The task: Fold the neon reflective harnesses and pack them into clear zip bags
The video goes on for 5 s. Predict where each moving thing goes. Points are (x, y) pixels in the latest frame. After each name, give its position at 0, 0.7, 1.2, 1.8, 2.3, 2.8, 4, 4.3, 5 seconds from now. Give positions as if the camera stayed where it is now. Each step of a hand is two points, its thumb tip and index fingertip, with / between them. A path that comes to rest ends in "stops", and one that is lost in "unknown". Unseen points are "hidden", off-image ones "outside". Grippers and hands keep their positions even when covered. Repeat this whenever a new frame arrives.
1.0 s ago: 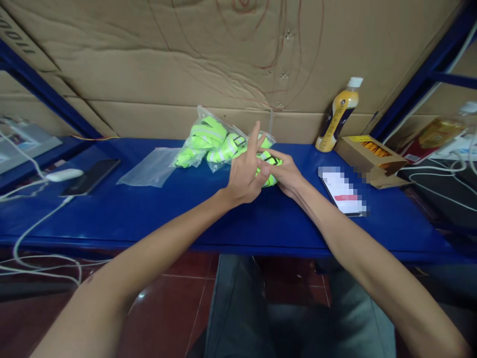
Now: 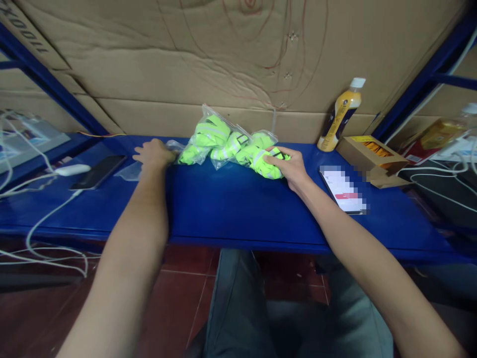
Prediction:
neon reflective harness: (269, 163) (288, 149) (278, 169) (278, 164) (293, 147) (295, 156) (279, 155) (281, 155) (283, 156)
clear zip bag: (145, 164) (250, 156) (256, 162) (242, 176) (254, 174) (246, 160) (239, 131) (248, 154) (251, 157)
left hand: (180, 136)/(179, 142) (264, 158)/(269, 122) (272, 162)/(269, 152) (257, 160)/(256, 166) (268, 168)/(255, 167) (256, 157)/(256, 156) (272, 166)/(275, 141) (268, 169)/(275, 140) (273, 159)/(283, 145)
right hand: (263, 159)/(266, 151) (286, 142)/(285, 134) (270, 167)/(268, 158) (271, 164)/(269, 155) (288, 142)/(288, 132) (287, 155)/(289, 144) (273, 150)/(276, 140) (274, 146)/(276, 140) (276, 145)/(280, 142)

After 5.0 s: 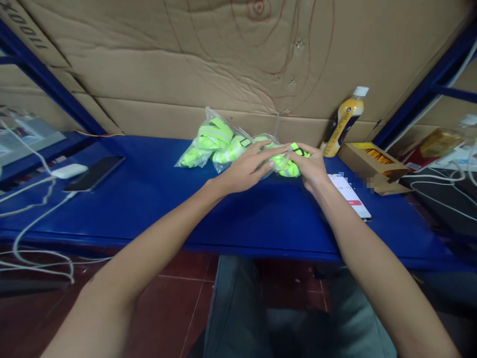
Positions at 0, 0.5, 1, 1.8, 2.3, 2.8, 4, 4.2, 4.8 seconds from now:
neon reflective harness: (288, 161) (291, 161) (283, 164) (278, 170) (274, 170) (270, 184) (255, 169) (251, 161) (249, 165)
clear zip bag: (259, 162) (261, 165) (263, 167) (258, 173) (252, 171) (240, 175) (225, 162) (230, 160) (229, 163)
left hand: (279, 165)/(290, 150) (272, 183)/(274, 150) (278, 184)/(279, 140) (273, 193)/(277, 148) (270, 189)/(265, 162) (264, 213)/(274, 164) (264, 187)/(263, 143) (258, 189)/(250, 134) (254, 199)/(254, 135)
right hand: (282, 150)/(285, 147) (282, 153)/(286, 149) (275, 159)/(277, 153) (268, 166)/(272, 162) (266, 163)/(274, 157) (262, 176)/(268, 171) (253, 162)/(258, 159) (250, 163)/(258, 154) (244, 166)/(253, 161)

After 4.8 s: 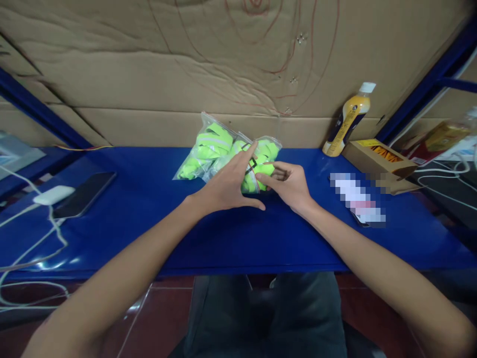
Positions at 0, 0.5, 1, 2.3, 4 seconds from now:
neon reflective harness: (256, 176) (250, 171) (254, 188) (220, 179) (250, 187)
clear zip bag: (235, 176) (237, 177) (240, 186) (222, 179) (251, 185)
left hand: (264, 212)/(259, 143) (260, 186)/(244, 169) (256, 196)/(258, 178) (255, 192)/(261, 163) (239, 150)/(253, 151)
right hand: (252, 180)/(259, 171) (255, 174)/(261, 163) (262, 191)/(263, 194) (241, 205)/(247, 207) (253, 174)/(253, 168)

